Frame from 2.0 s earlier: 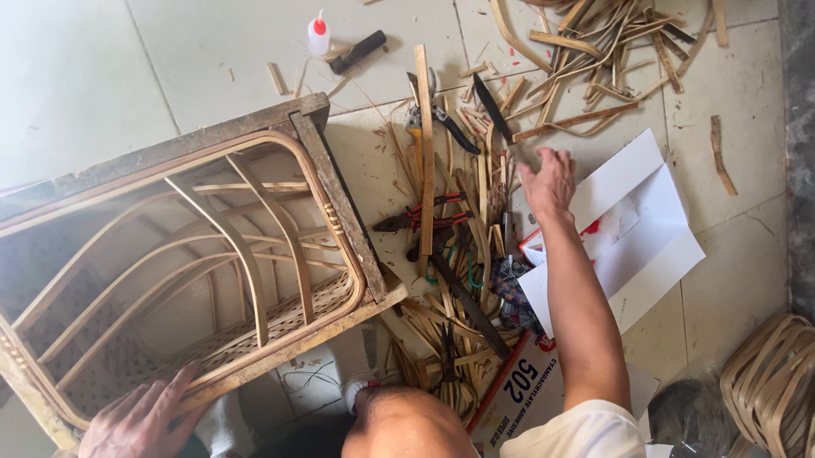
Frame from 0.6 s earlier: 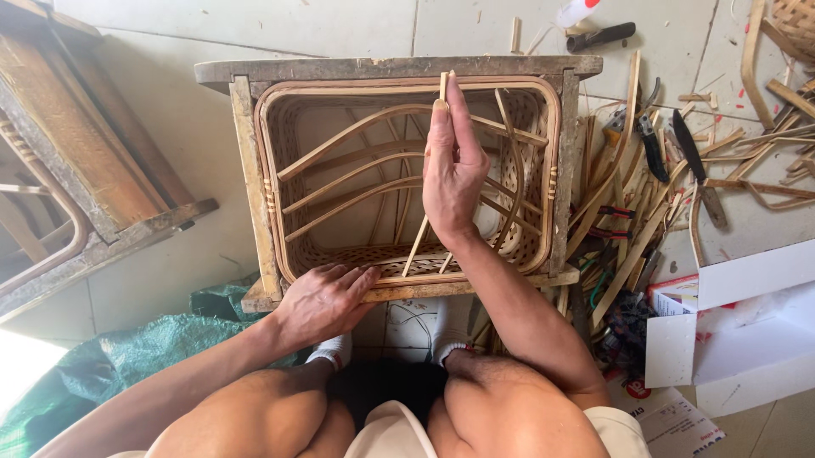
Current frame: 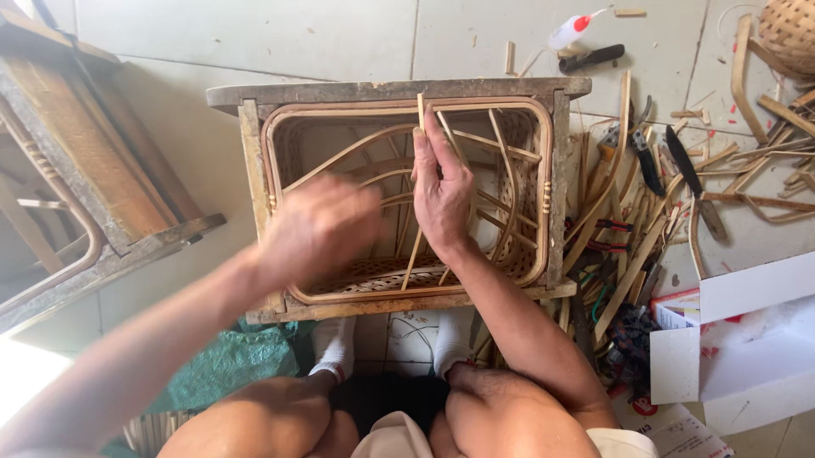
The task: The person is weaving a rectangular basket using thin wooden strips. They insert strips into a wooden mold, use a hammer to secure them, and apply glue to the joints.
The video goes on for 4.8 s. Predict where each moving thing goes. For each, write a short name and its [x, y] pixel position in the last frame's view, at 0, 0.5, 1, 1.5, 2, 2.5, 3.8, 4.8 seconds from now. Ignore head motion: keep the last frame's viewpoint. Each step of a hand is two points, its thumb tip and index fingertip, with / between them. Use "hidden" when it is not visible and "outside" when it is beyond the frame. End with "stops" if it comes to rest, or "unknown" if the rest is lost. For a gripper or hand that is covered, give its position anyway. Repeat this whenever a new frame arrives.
wooden mold with woven basket: [405, 201] [408, 203] [368, 200] [353, 197] [363, 201] [418, 192] [393, 196] [361, 181]
thin wooden strip: [420, 229] [426, 225] [423, 223] [431, 184] stops
thin wooden strip: hidden hidden hidden [609, 271] [712, 253] [397, 233] [376, 217] [369, 190]
left hand: [384, 233]/[375, 202] [383, 125]/[360, 85] [366, 127]/[354, 65] [303, 321]/[299, 277] [312, 314]/[317, 274] [335, 314]/[334, 279] [312, 118]/[361, 89] [300, 312]/[308, 274]
right hand: [422, 141]/[429, 108] [405, 143]/[405, 118] [406, 160]/[419, 124] [632, 214]/[635, 217] [801, 247]/[800, 239] [383, 137]/[384, 95] [355, 140]/[352, 116] [616, 196]/[614, 196]

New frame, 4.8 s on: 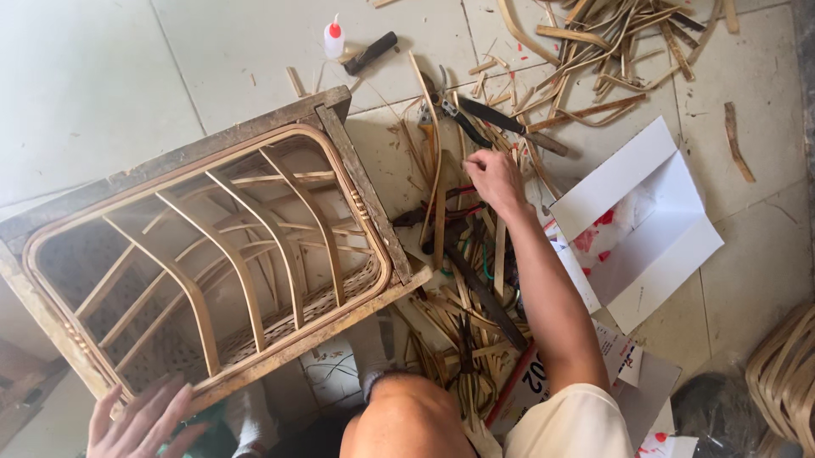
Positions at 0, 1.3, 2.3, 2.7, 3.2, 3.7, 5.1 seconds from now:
wooden mold with woven basket: [210, 261] [211, 264] [224, 255] [222, 255] [190, 268] [219, 257] [202, 229]
wider wooden strip: [500, 252] [497, 161] [49, 397] [54, 392] [70, 378] [120, 335] outside
left hand: [197, 421]/[182, 383] [199, 407]/[178, 368] [203, 415]/[176, 386] [202, 409]/[180, 385] [122, 320]/[87, 298] [69, 224]/[78, 194] [127, 375]/[159, 339]
right hand: [465, 165]/[465, 165] [501, 161]/[507, 152] [99, 247]/[75, 210] [88, 249]/[74, 197] [88, 252]/[71, 204] [102, 244]/[96, 201] [391, 246]/[387, 232]

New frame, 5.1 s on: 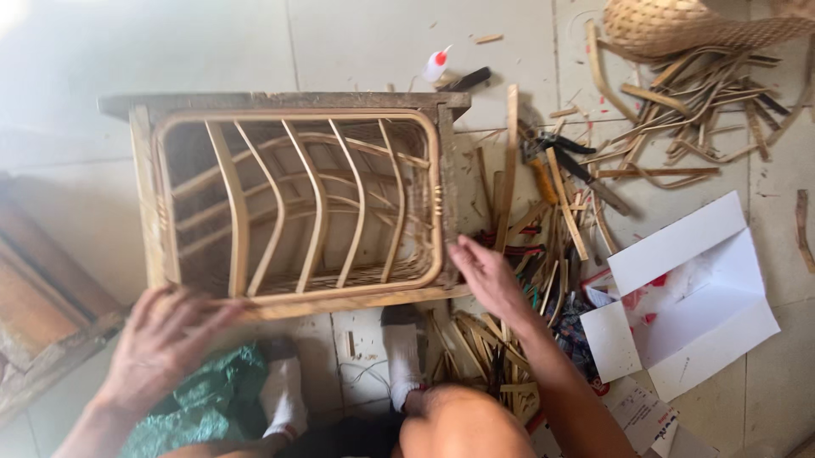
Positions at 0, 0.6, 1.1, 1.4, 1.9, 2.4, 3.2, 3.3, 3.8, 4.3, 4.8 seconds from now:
wooden mold with woven basket: [299, 204] [284, 159] [280, 157] [276, 152] [265, 148] [256, 139] [201, 141] [193, 136] [198, 150] [189, 127] [186, 155]
dark-handled hammer: hidden [520, 296] [539, 300] [373, 305] [392, 298] [430, 214] [425, 231] [391, 215] [82, 245] [100, 312] [46, 239]
left hand: [202, 324]/[240, 297] [194, 249]/[196, 241] [197, 241]/[202, 238] [195, 238]/[195, 230] [192, 243]/[187, 233] [157, 202]/[160, 196] [112, 235]/[126, 207] [152, 280]/[141, 245] [133, 301]/[151, 267] [108, 301]/[151, 260] [111, 320]/[147, 272]
right hand: [459, 255]/[452, 241] [503, 299]/[524, 288] [521, 316]/[519, 316] [368, 319]/[357, 280] [384, 314]/[381, 284] [412, 221]/[418, 207] [408, 207]/[408, 207] [378, 206]/[373, 196] [94, 246]/[77, 212] [117, 304]/[69, 269] [54, 213]/[41, 172]

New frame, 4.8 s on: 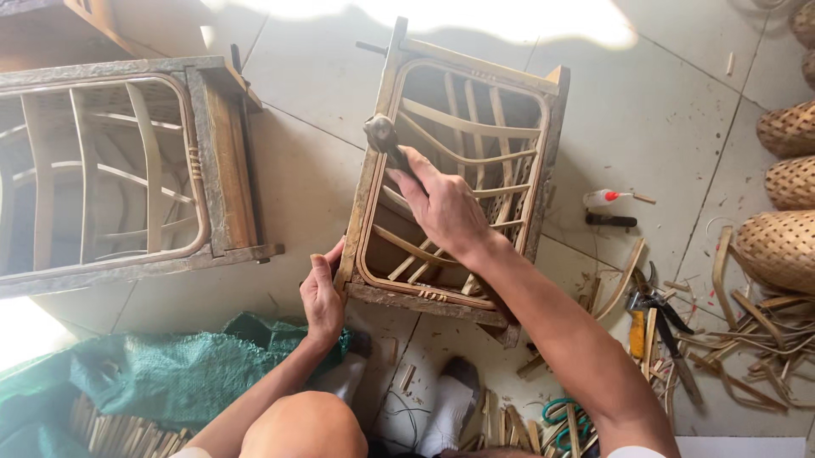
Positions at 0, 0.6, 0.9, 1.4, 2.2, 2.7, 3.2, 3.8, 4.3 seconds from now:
dark-handled hammer: [427, 197] [570, 285] [596, 304] [593, 265] [602, 182] [589, 354] [535, 365] [427, 329] [406, 270]
left hand: [318, 256]/[345, 237] [399, 313]/[397, 266] [403, 308]/[412, 264] [401, 309]/[414, 265] [404, 308]/[413, 264] [387, 301]/[431, 281] [395, 293]/[406, 259] [306, 246]/[331, 231] [310, 245]/[339, 231]
right hand: [396, 179]/[395, 151] [551, 255]/[548, 224] [586, 281]/[579, 257] [580, 234]/[580, 208] [598, 128]/[591, 117] [570, 337]/[563, 312] [518, 358]/[523, 323] [407, 326]/[401, 283] [382, 255]/[382, 218]

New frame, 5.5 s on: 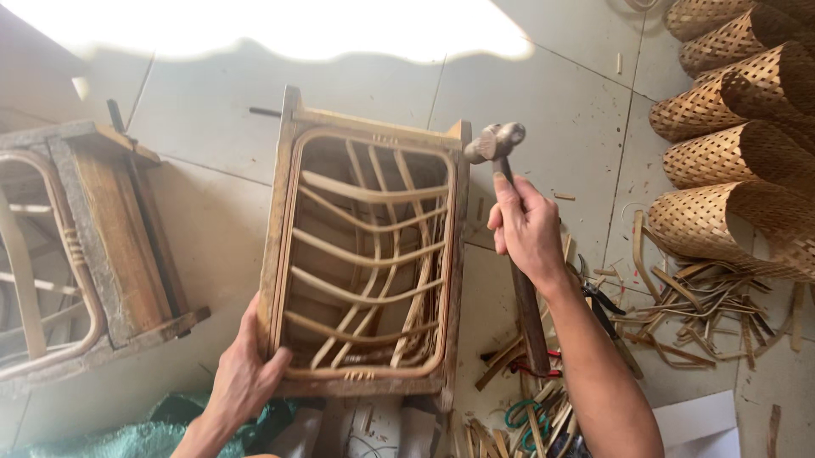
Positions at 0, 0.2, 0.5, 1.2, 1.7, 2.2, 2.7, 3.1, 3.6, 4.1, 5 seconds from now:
wooden mold with woven basket: [369, 254] [366, 257] [367, 251] [368, 251] [369, 246] [367, 241] [369, 255] [361, 257] [350, 262] [374, 270] [365, 253]
dark-handled hammer: [516, 229] [467, 195] [442, 195] [438, 183] [399, 169] [345, 169] [520, 239] [528, 331] [467, 317] stops
glue bottle with red cap: [528, 199] [528, 199] [528, 199] [528, 199] [528, 199] [528, 199] [528, 199] [528, 199] [528, 199] [557, 200] [389, 153]
left hand: [284, 348]/[258, 287] [289, 342]/[257, 291] [286, 341]/[255, 292] [286, 341]/[259, 289] [289, 334]/[260, 284] [291, 332]/[261, 281] [290, 333]/[263, 283] [284, 339]/[259, 292] [281, 345]/[254, 297] [295, 351]/[265, 303] [294, 345]/[262, 294]
right hand: [497, 182]/[482, 178] [443, 161]/[436, 147] [416, 163]/[413, 146] [407, 143]/[401, 134] [359, 120]/[357, 112] [312, 156]/[315, 137] [498, 189]/[492, 175] [508, 305]/[503, 290] [517, 270]/[524, 259] [543, 192]/[552, 192] [390, 172]/[396, 140]

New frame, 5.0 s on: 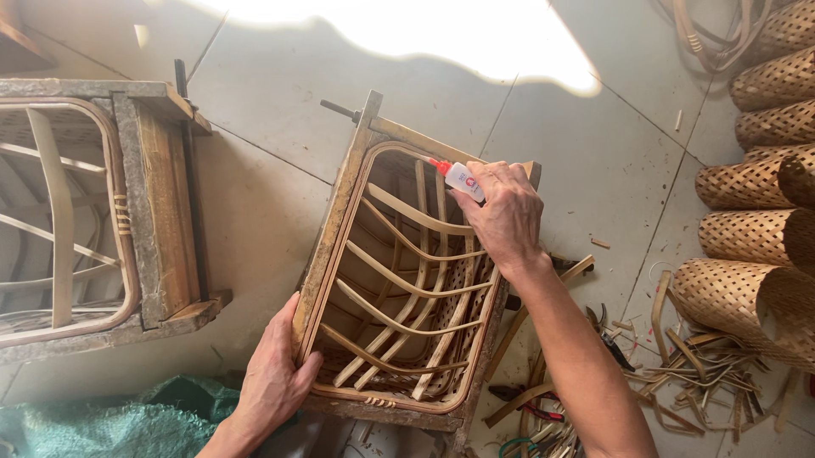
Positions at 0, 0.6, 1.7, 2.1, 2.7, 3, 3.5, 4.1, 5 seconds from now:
wooden mold with woven basket: [407, 274] [406, 275] [408, 274] [405, 274] [399, 277] [397, 274] [391, 275] [390, 270] [412, 259]
glue bottle with red cap: [461, 179] [459, 177] [507, 197] [520, 207] [547, 249] [516, 281] [507, 284] [495, 320] [482, 395]
left hand: [315, 354]/[294, 294] [315, 353]/[295, 294] [313, 352]/[297, 287] [310, 351]/[295, 288] [308, 349]/[288, 288] [306, 350]/[287, 288] [298, 354]/[279, 292] [301, 351]/[281, 292] [325, 344]/[305, 286]
right hand: [454, 197]/[470, 167] [452, 190]/[465, 162] [500, 212]/[517, 187] [512, 216]/[530, 193] [539, 261]/[550, 254] [527, 279]/[507, 281] [520, 284]/[499, 289] [507, 321]/[487, 326] [493, 394]/[472, 393]

